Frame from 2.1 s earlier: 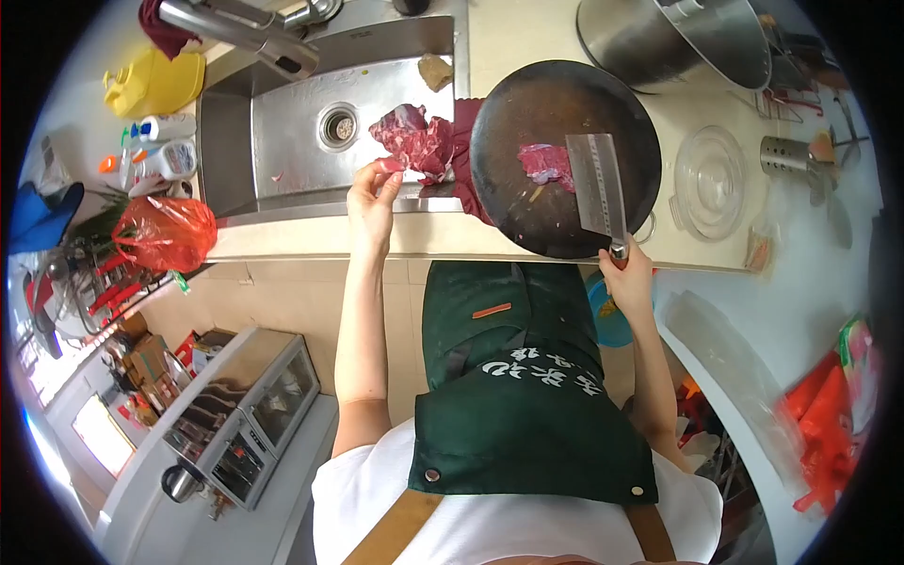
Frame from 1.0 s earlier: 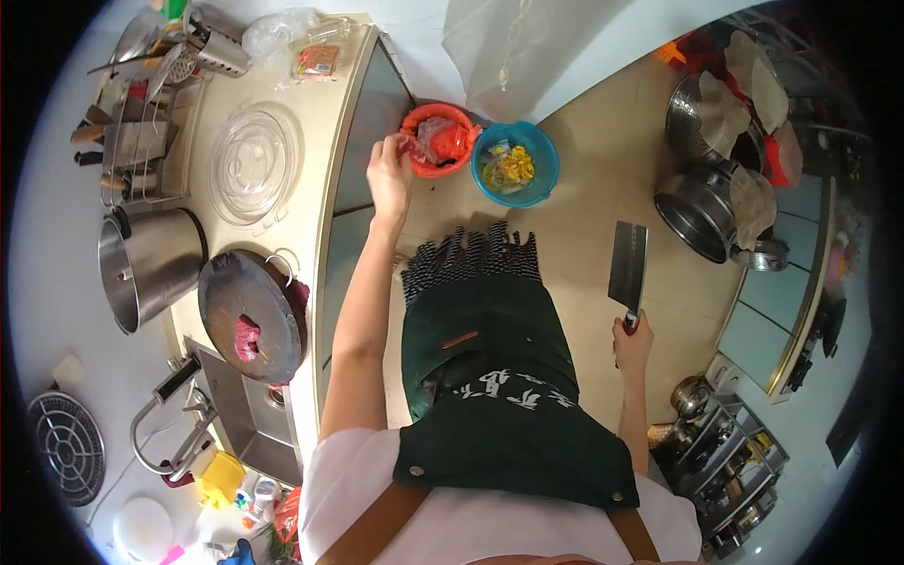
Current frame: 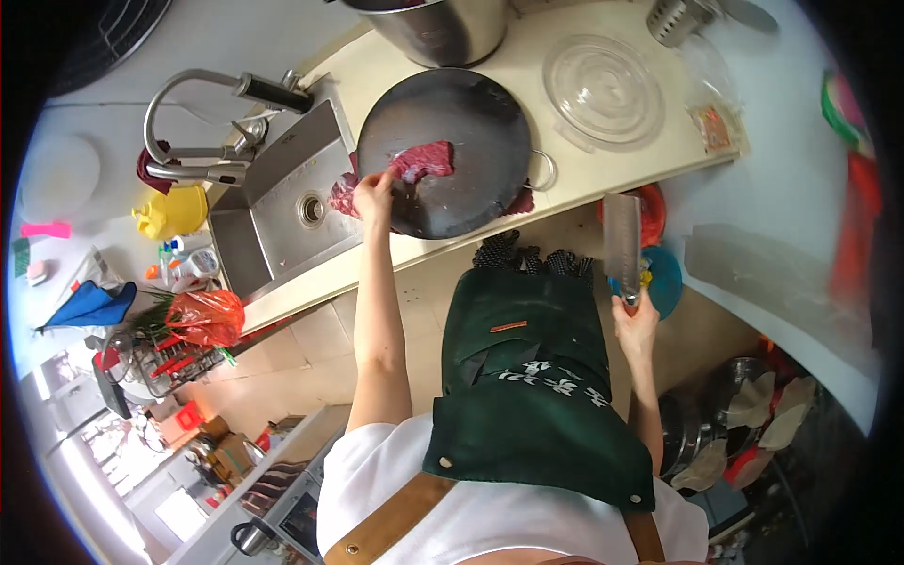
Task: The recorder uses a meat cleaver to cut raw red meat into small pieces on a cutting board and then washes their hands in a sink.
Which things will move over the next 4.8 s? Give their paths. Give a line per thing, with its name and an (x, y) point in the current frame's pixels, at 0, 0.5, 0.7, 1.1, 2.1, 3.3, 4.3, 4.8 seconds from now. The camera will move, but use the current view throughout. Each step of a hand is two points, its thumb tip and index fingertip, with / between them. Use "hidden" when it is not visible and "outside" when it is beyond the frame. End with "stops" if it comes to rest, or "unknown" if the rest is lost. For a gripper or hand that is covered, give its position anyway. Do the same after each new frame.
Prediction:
steel meat cleaver: (621, 240) (555, 195) (536, 158) (461, 158) (466, 159) (475, 176) (480, 169) (463, 155)
slab of raw red meat: (424, 160) (402, 126) (429, 132) (434, 139) (445, 154) stops
left hand: (391, 170)/(387, 177) (418, 143)/(400, 130) (435, 190)/(439, 169) (466, 172)/(461, 157) (475, 179)/(467, 162) stops
right hand: (616, 299)/(626, 297) (560, 255)/(579, 259) (554, 216)/(568, 213) (521, 186)/(521, 170) (518, 184)/(523, 167) (534, 201)/(532, 179) (532, 197)/(535, 179) (517, 179)/(522, 162)

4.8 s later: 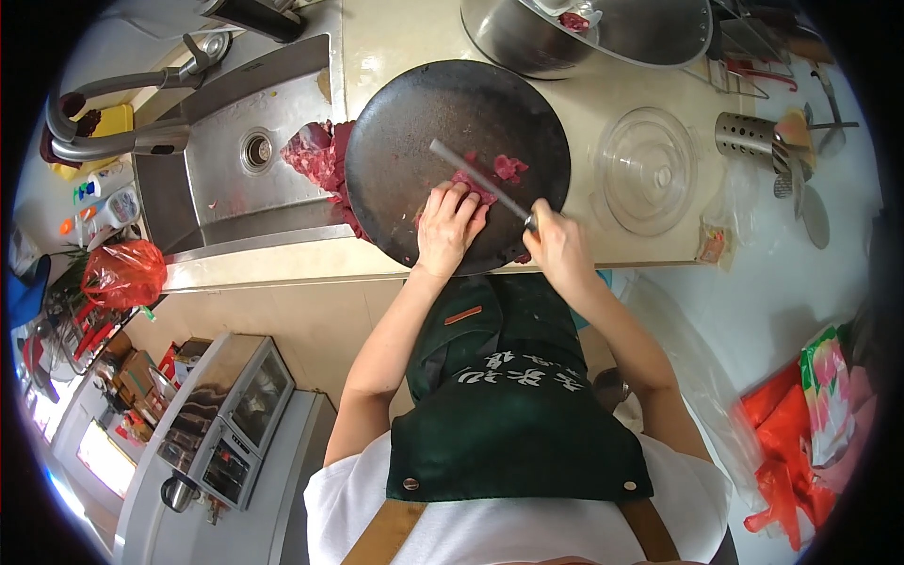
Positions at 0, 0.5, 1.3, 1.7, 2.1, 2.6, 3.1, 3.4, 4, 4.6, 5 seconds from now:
steel meat cleaver: (476, 177) (451, 181) (480, 162) (487, 215) (487, 211) (483, 172) (446, 186) (480, 212) (455, 197) (479, 215) (488, 152)
right hand: (527, 230)/(540, 217) (509, 237)/(522, 222) (524, 223)/(535, 211) (537, 267)/(547, 247) (533, 266)/(546, 248) (528, 232)/(537, 222) (508, 242)/(519, 227) (528, 266)/(539, 245) (513, 256)/(524, 240) (523, 262)/(534, 247) (519, 213)/(528, 204)

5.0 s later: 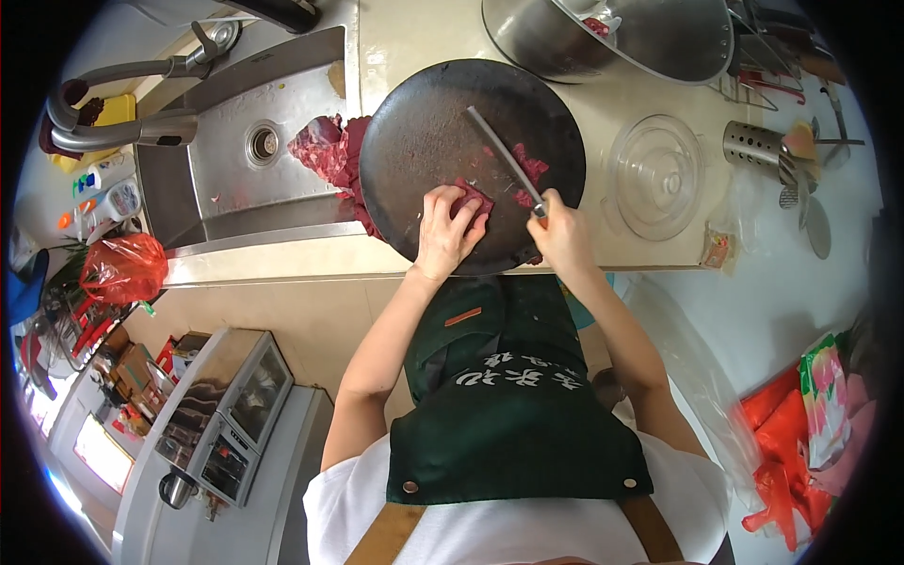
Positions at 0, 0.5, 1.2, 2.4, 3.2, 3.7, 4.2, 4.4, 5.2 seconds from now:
steel meat cleaver: (503, 153) (491, 220) (499, 159) (458, 173) (436, 194) (484, 163) (483, 228) (428, 192) (453, 210)
slab of raw red meat: (472, 201) (481, 204) (471, 205) (467, 206) (458, 191) (463, 208) (470, 210) (454, 193) (467, 208)
left hand: (481, 219)/(478, 205) (478, 220)/(476, 207) (479, 221)/(476, 206) (476, 226)/(476, 208) (471, 226)/(468, 214) (476, 227)/(471, 212) (471, 229)/(469, 217) stops
right hand: (533, 215)/(541, 207) (541, 275)/(551, 255) (526, 225)/(535, 218) (503, 224)/(511, 213) (505, 250)/(515, 234) (517, 227)/(526, 217) (529, 278)/(540, 263) (497, 250)/(505, 230) (514, 266)/(522, 249)

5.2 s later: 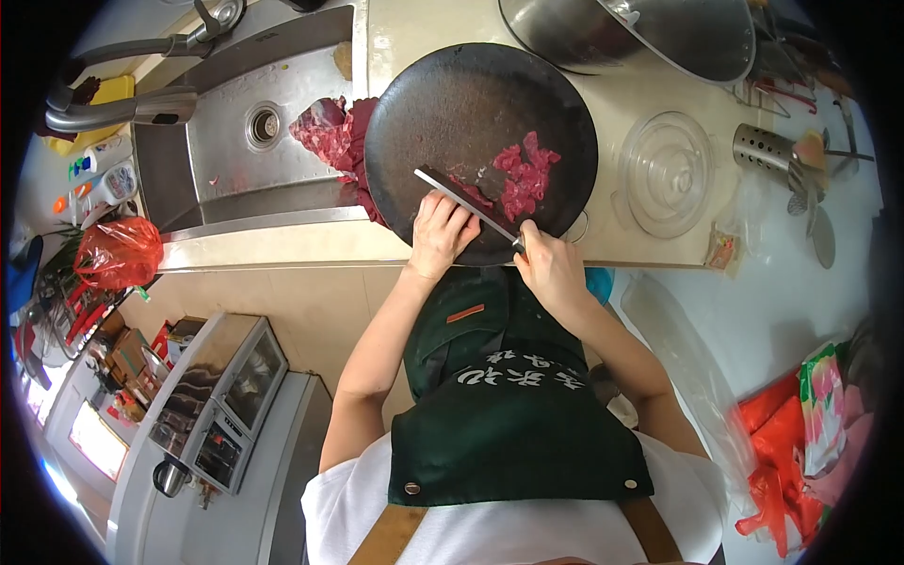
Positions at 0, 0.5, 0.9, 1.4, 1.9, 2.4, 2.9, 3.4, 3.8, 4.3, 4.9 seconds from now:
steel meat cleaver: (459, 198) (461, 205) (441, 170) (485, 227) (480, 217) (464, 197) (430, 183) (424, 176) (544, 140) (478, 226) (427, 184)
slab of raw red meat: (473, 196) (478, 204) (459, 207) (472, 205) (473, 206) (467, 206) (454, 182) (447, 175) (457, 202) (464, 204) (446, 186)
right hand: (520, 257)/(529, 241) (516, 260)/(526, 243) (496, 225)/(508, 213) (533, 283)/(544, 266) (522, 267)/(531, 247) (518, 251)/(528, 239) (495, 244)/(506, 232) (486, 225)/(499, 215) (552, 223)/(564, 219) (527, 275)/(538, 258) (492, 242)/(502, 226)

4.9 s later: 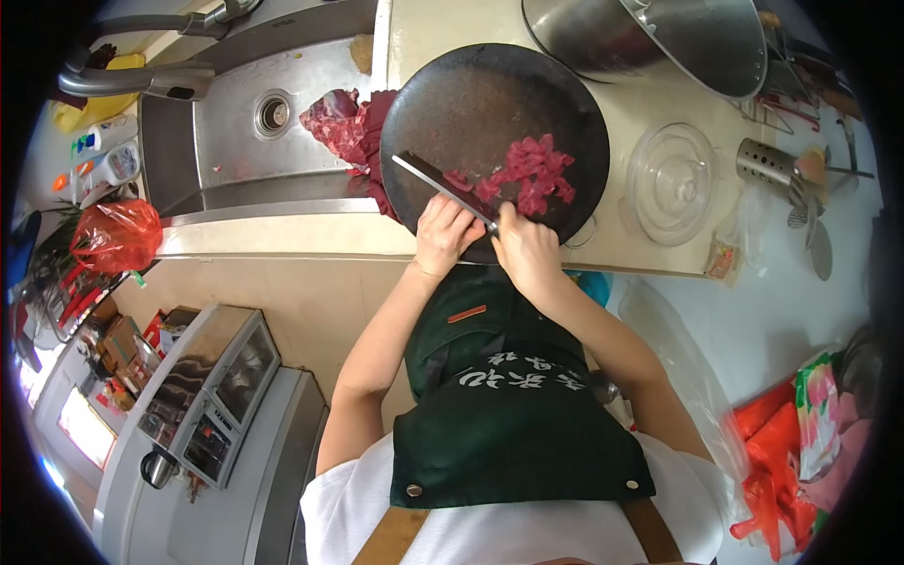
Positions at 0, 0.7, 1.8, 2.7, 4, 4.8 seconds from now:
steel meat cleaver: (438, 181) (491, 228) (461, 206) (452, 172) (434, 188) (458, 214)
slab of raw red meat: (458, 184) (476, 208) (469, 199) (463, 203) (453, 186) (472, 209)
right hand: (501, 242)/(512, 225) (535, 281)/(547, 267) (516, 268)/(528, 250) (499, 223)/(506, 213) (495, 245)/(506, 233) (510, 269)/(520, 249)

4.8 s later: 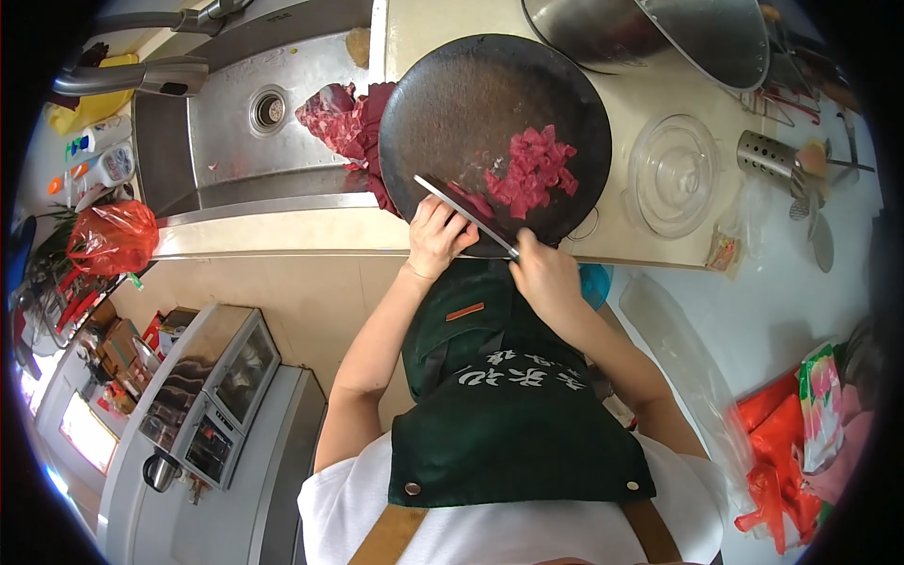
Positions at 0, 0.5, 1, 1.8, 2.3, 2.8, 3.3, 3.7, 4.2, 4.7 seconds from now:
steel meat cleaver: (459, 208) (429, 178) (468, 191) (483, 229) (521, 150) (411, 159) (456, 208) (473, 224) (450, 199) (527, 158)
slab of raw red meat: (473, 202) (458, 185) (462, 205) (471, 212) (462, 206) (462, 204) (462, 201) (458, 203) (455, 190) (462, 204)
right hand: (512, 263)/(522, 242) (491, 245)/(503, 226) (514, 250)/(525, 241) (522, 279)/(533, 258) (529, 228)/(536, 223) (470, 218)/(483, 206) (509, 266)/(521, 254) (514, 281)/(527, 262) (501, 260)/(514, 243) (538, 235)/(547, 231)

